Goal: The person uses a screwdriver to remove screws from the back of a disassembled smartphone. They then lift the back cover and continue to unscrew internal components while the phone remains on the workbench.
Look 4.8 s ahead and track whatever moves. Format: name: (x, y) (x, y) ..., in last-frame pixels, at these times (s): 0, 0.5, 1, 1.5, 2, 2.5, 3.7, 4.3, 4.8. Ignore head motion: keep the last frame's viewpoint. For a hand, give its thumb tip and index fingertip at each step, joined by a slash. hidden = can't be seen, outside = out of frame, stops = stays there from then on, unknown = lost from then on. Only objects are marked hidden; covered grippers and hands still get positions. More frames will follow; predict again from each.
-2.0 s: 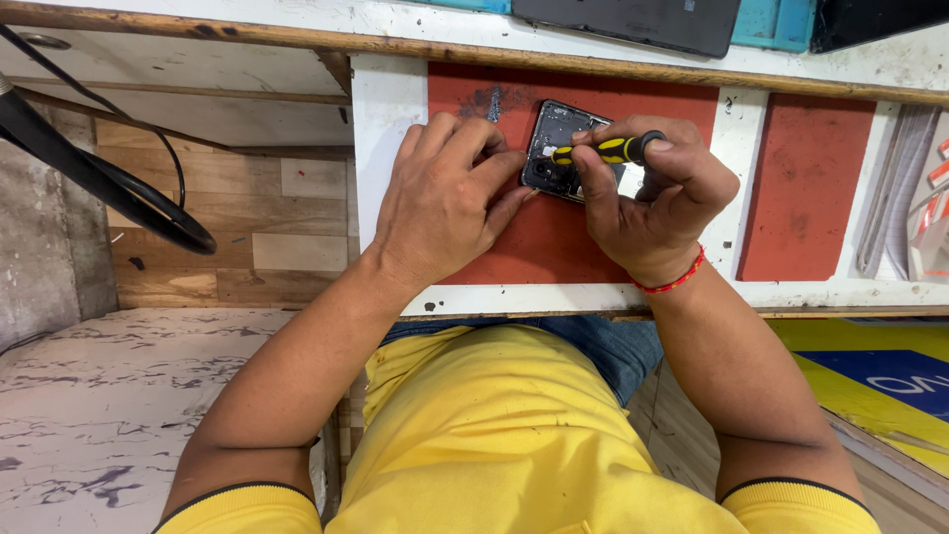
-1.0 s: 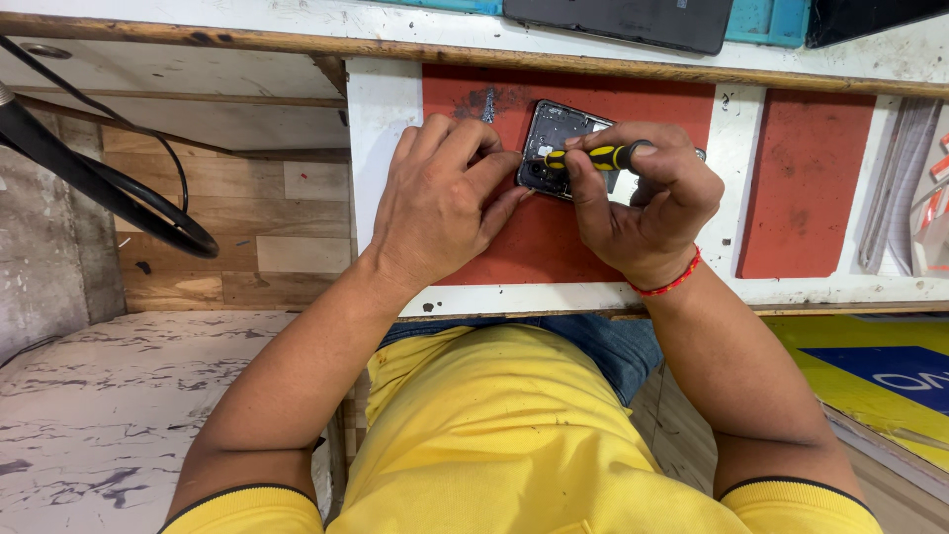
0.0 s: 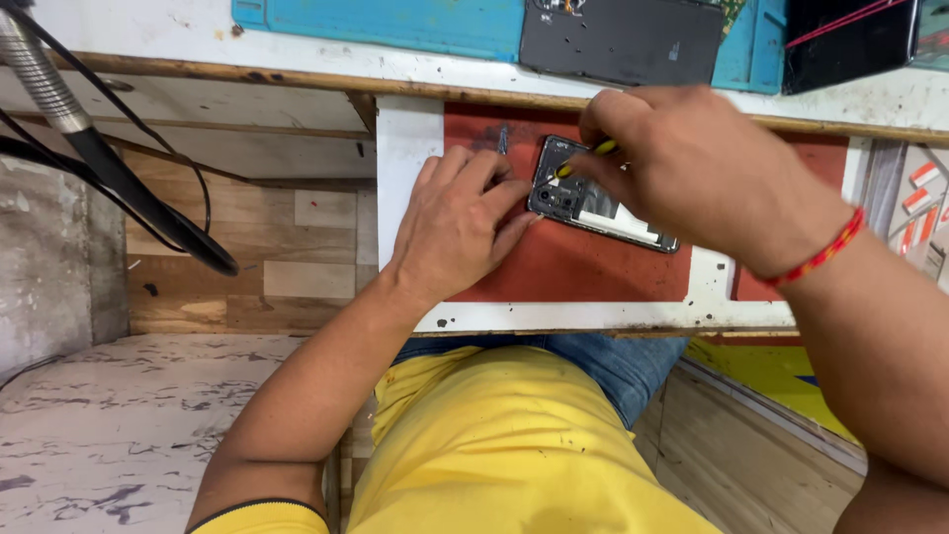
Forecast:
yellow and black screwdriver: (586, 159) hidden hidden hidden (567, 167) (689, 162) (705, 157) (690, 160) (690, 159)
left hand: (532, 219)/(528, 189) (531, 220)/(529, 191) (525, 219)/(526, 191) (526, 219)/(521, 188) (526, 215)/(527, 181) (530, 204)/(533, 193) (516, 181)/(505, 177) (522, 194)/(514, 176) (542, 48)/(539, 42)
right hand: (578, 167)/(607, 141) (564, 169)/(579, 138) (563, 170)/(571, 146) (564, 173)/(588, 143) (580, 170)/(580, 144) (692, 168)/(714, 158) (702, 171)/(730, 170) (687, 167)/(714, 172) (688, 168)/(713, 171)

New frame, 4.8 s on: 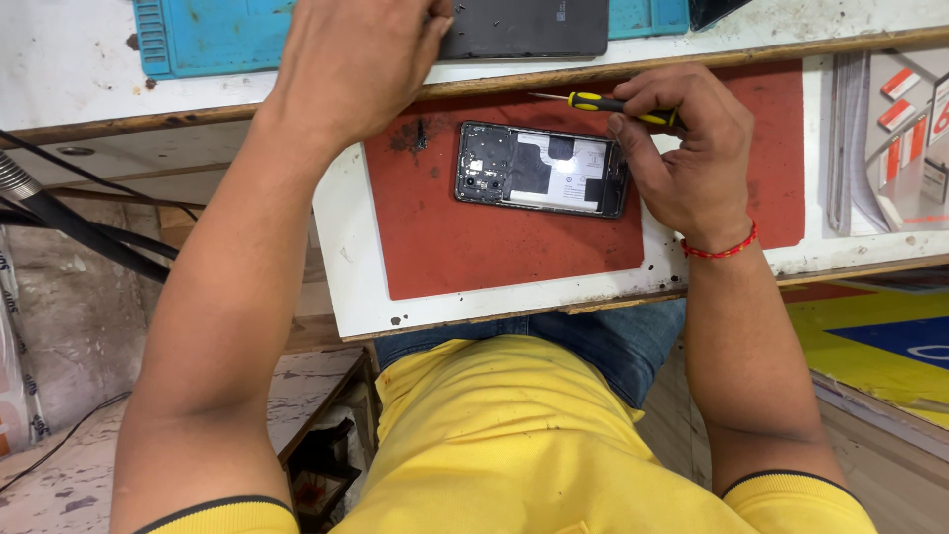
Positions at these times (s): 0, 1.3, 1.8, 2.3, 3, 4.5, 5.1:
yellow and black screwdriver: (614, 105) (516, 169) (443, 175) hidden hidden (482, 165) (642, 144)
left hand: (429, 26)/(421, 21) (457, 206)/(451, 170) (454, 200)/(451, 170) (455, 201)/(450, 171) (454, 201)/(454, 166) (446, 204)/(445, 189) (449, 191)/(447, 195)
right hand: (617, 115)/(638, 114) (507, 162)/(531, 137) (444, 168)/(459, 151) (446, 178)/(473, 167) (474, 174)/(461, 158) (499, 174)/(493, 157) (643, 149)/(679, 149)

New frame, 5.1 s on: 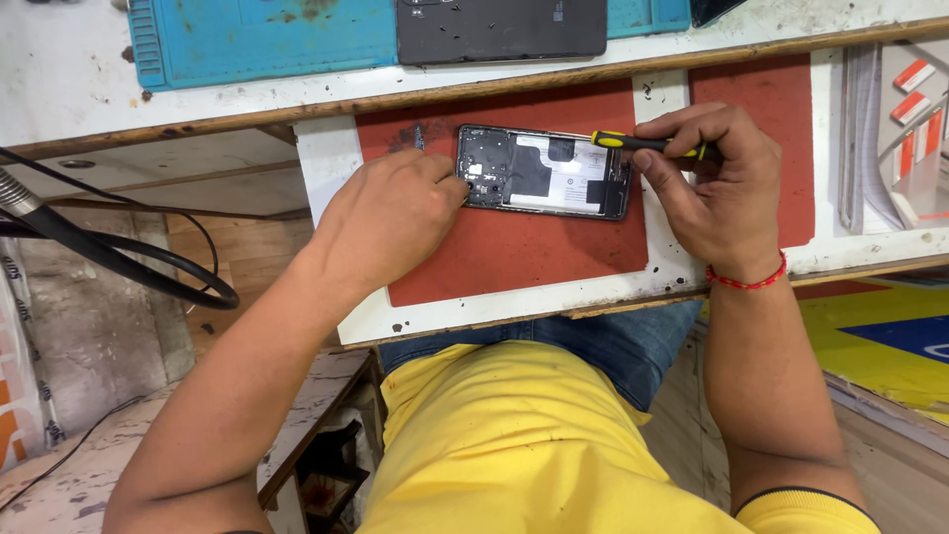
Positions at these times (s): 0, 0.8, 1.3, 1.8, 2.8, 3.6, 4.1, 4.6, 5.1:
yellow and black screwdriver: (638, 144) (636, 137) (636, 139) (655, 121) (548, 181) (515, 195) (488, 188) (567, 186) (587, 236)
left hand: (442, 197)/(442, 201) (445, 198)/(443, 200) (453, 193)/(446, 180) unknown
right hand: (640, 149)/(676, 148) (640, 145)/(675, 146) (639, 147)/(673, 149) (668, 130)/(711, 118) (548, 182)/(603, 164) (532, 206)/(517, 176) (498, 199)/(491, 180) (588, 197)/(589, 187) (598, 219)/(631, 164)

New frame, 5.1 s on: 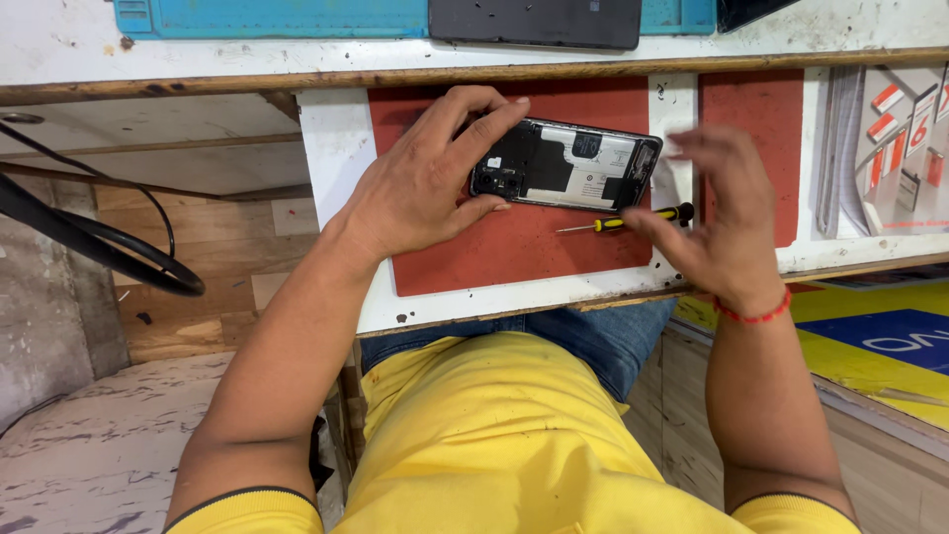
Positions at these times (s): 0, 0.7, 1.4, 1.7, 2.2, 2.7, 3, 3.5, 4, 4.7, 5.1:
opened smartphone: (566, 165) (592, 180) (666, 111) (480, 183) (490, 204) (503, 207) (508, 205) (507, 209) (509, 206) (502, 204) (470, 162)
black motherboard cover: (504, 159) hidden hidden (480, 115) (489, 140) (510, 144) (511, 141) (507, 144) (574, 82) (602, 19) (608, 16)
left hand: (501, 210)/(525, 104) (504, 208)/(472, 71) (518, 183)/(503, 105) (492, 182)/(506, 170) (514, 229)/(503, 192) (515, 228)/(512, 187) (519, 233)/(510, 181) (522, 241)/(511, 181) (522, 237)/(516, 178) (500, 218)/(501, 179) (484, 186)/(474, 154)
right hand: (627, 212)/(667, 160) (626, 181)/(623, 191) (651, 175)/(683, 171) (577, 170)/(566, 157) (548, 147)/(557, 141) unknown

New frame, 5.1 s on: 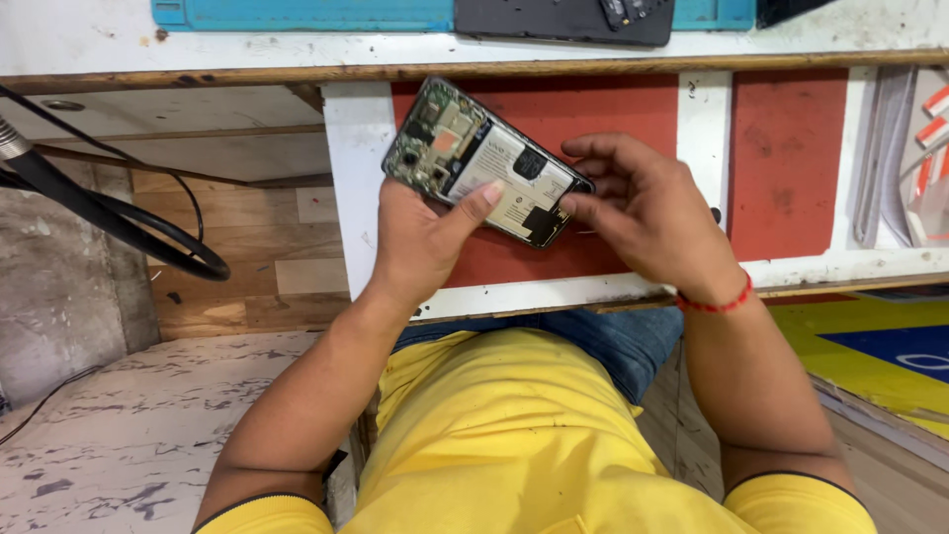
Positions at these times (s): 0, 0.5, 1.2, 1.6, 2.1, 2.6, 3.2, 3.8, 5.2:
yellow and black screwdriver: (713, 215) (713, 215) (763, 166) (729, 153) (702, 160) (686, 151) (682, 155) (679, 150) (648, 127)
opened smartphone: (486, 163) (529, 170) (540, 172) stops
left hand: (499, 190)/(491, 156) (472, 196)/(436, 117) (579, 230)/(587, 160) (572, 238)/(583, 174) (569, 237)/(580, 173) stops
right hand: (570, 205)/(568, 149) (618, 158)/(625, 130) (769, 179)/(776, 172) (720, 161)/(740, 162) (681, 165)/(712, 164) (670, 163)/(697, 156) (668, 168)/(693, 164) (657, 161)/(692, 148) (647, 129)/(657, 101)

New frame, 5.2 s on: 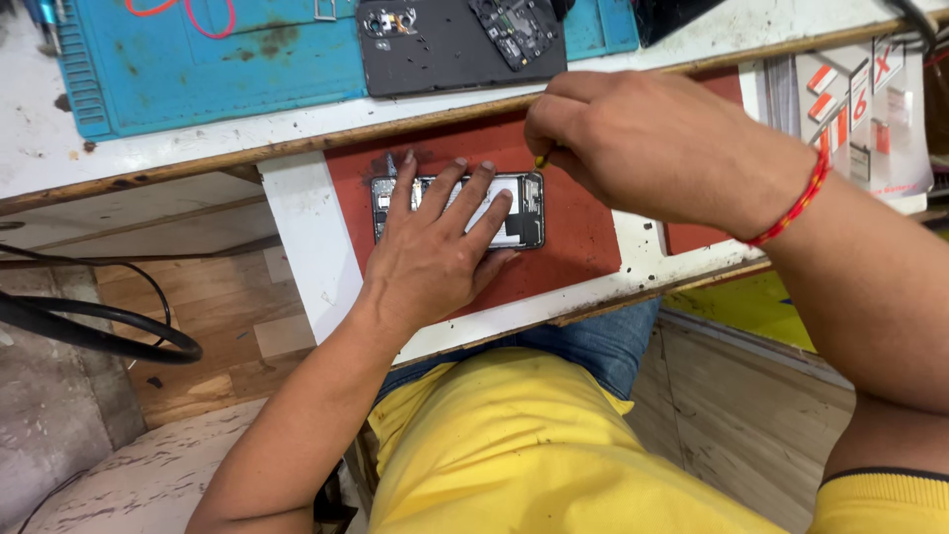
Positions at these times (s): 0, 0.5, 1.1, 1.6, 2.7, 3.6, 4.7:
yellow and black screwdriver: (543, 157) (552, 161) (605, 149) (624, 155) (634, 148) (612, 185) (540, 174)
left hand: (512, 254)/(501, 196) (511, 256)/(503, 197) (516, 251)/(508, 190) (503, 200)/(506, 198) (464, 78)/(462, 74) (530, 269)/(519, 204) (518, 264)/(516, 200)
right hand: (549, 154)/(553, 128) (551, 162)/(555, 137) (613, 162)/(622, 145) (624, 159)/(661, 154) (629, 156)/(661, 151) (605, 178)/(630, 180) (569, 175)/(569, 160)

